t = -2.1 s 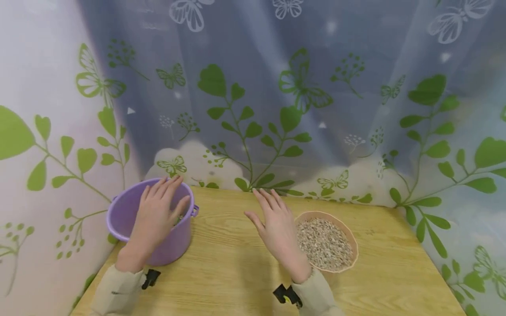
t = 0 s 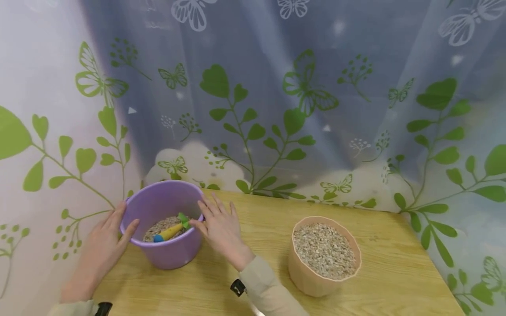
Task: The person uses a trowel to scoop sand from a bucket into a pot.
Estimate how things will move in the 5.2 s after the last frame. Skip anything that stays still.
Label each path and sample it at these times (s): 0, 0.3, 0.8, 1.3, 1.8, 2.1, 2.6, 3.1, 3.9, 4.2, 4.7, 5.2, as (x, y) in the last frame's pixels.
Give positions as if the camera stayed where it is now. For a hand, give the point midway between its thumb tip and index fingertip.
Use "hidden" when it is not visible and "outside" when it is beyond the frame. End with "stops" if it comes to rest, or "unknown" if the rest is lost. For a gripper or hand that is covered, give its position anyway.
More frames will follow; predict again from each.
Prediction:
purple plastic bucket: (166, 225) (169, 225) (177, 226) (185, 227) (192, 229) (197, 228) (205, 229) (213, 228) (228, 230) (233, 232) (240, 233) (245, 234)
left hand: (137, 208) (140, 209) (147, 207) (156, 208) unknown
right hand: (198, 208) (202, 209) (210, 213) (217, 215) (225, 217) (230, 217) (237, 218) (246, 219) (261, 220) (267, 220) (274, 220) (280, 221)

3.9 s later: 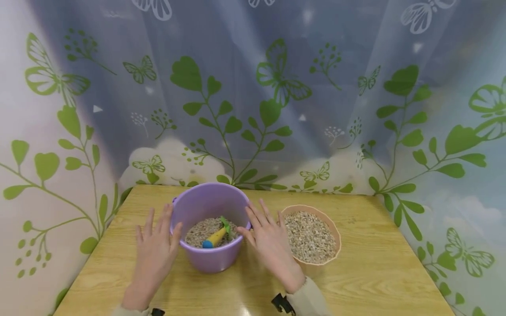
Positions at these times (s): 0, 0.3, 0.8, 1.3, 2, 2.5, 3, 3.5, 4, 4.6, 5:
purple plastic bucket: (210, 227) (215, 228) (223, 229) (228, 230) (230, 227) stops
green toy trowel with yellow and blue handle: (219, 234) (219, 234) (219, 234) (219, 234) (219, 234) (219, 234) (219, 234) (229, 230) (237, 227) (231, 217) (221, 215)
left hand: (181, 211) (186, 212) (192, 214) (197, 216) (201, 214) (202, 213) (228, 205) (246, 225) (229, 223) (228, 207) (221, 211)
right hand: (243, 214) (249, 213) (256, 213) (263, 213) (266, 208) (263, 209) (259, 212) (260, 212) (260, 212) (258, 212) (251, 218)

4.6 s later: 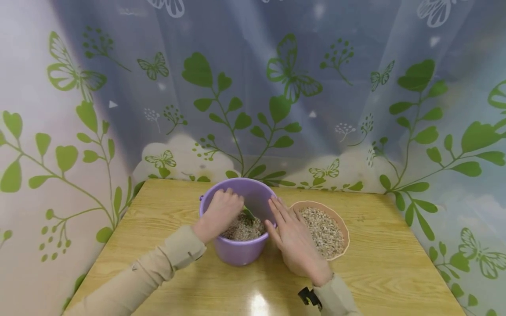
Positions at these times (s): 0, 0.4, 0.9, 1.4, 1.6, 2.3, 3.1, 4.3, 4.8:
green toy trowel with yellow and blue handle: (242, 211) (233, 209) (233, 213) (234, 215) (234, 210) (227, 206) (219, 202) (230, 211) (237, 211)
left hand: (237, 203) (230, 206) (227, 207) (228, 206) (230, 202) (223, 200) (213, 196) (231, 206) (232, 206)

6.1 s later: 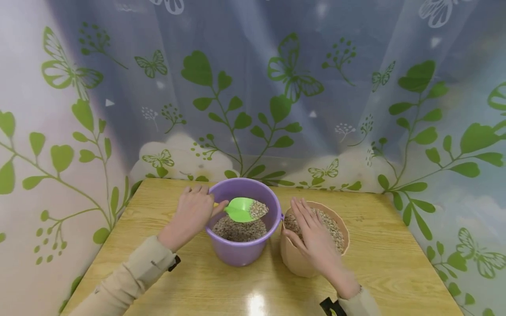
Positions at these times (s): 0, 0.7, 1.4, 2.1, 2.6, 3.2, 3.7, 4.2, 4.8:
green toy trowel with yellow and blue handle: (229, 208) (260, 196) (292, 209) (293, 214) (286, 198) (239, 189) (228, 196) (225, 207) (230, 207)
left hand: (220, 203) (250, 194) (283, 202) (291, 207) (277, 192) (231, 186) (220, 190) (216, 194) (226, 196)
right hand: (287, 213) (331, 227) unknown

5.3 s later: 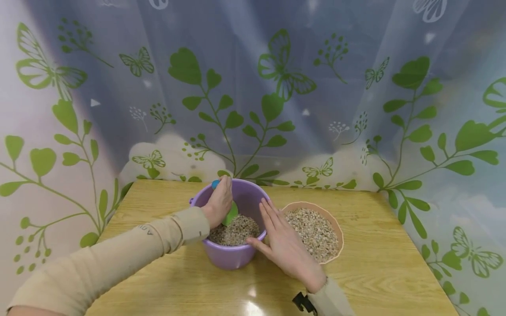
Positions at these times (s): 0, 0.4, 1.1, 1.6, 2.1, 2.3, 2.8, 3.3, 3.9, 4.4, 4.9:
green toy trowel with yellow and blue handle: (227, 209) (229, 211) (229, 216) (230, 217) (227, 215) (225, 212) (217, 208) (212, 210) (211, 210) (218, 206) (246, 199)
left hand: (224, 197) (225, 199) (228, 206) (224, 206) (218, 207) (216, 204) (208, 202) (203, 209) (203, 207) (209, 203) (235, 196)

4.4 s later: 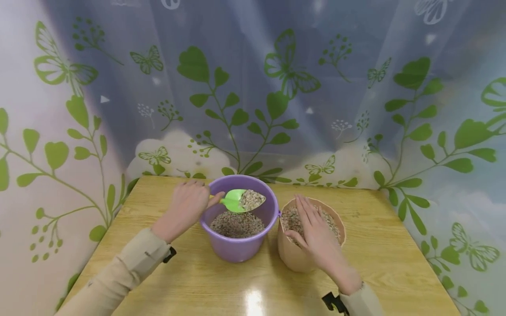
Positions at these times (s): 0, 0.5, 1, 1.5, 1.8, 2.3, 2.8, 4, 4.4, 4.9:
green toy trowel with yellow and blue handle: (225, 200) (251, 194) (276, 200) (287, 208) (288, 215) (288, 212) (285, 191) (225, 191) (216, 199) (216, 213)
left hand: (216, 197) (241, 191) (265, 196) (278, 202) (282, 206) (284, 204) (276, 182) (218, 187) (209, 187) (215, 192)
right hand: (289, 211) (326, 222) (329, 224) (329, 224) (329, 224) (330, 224) (330, 224) (271, 210) (262, 211) unknown

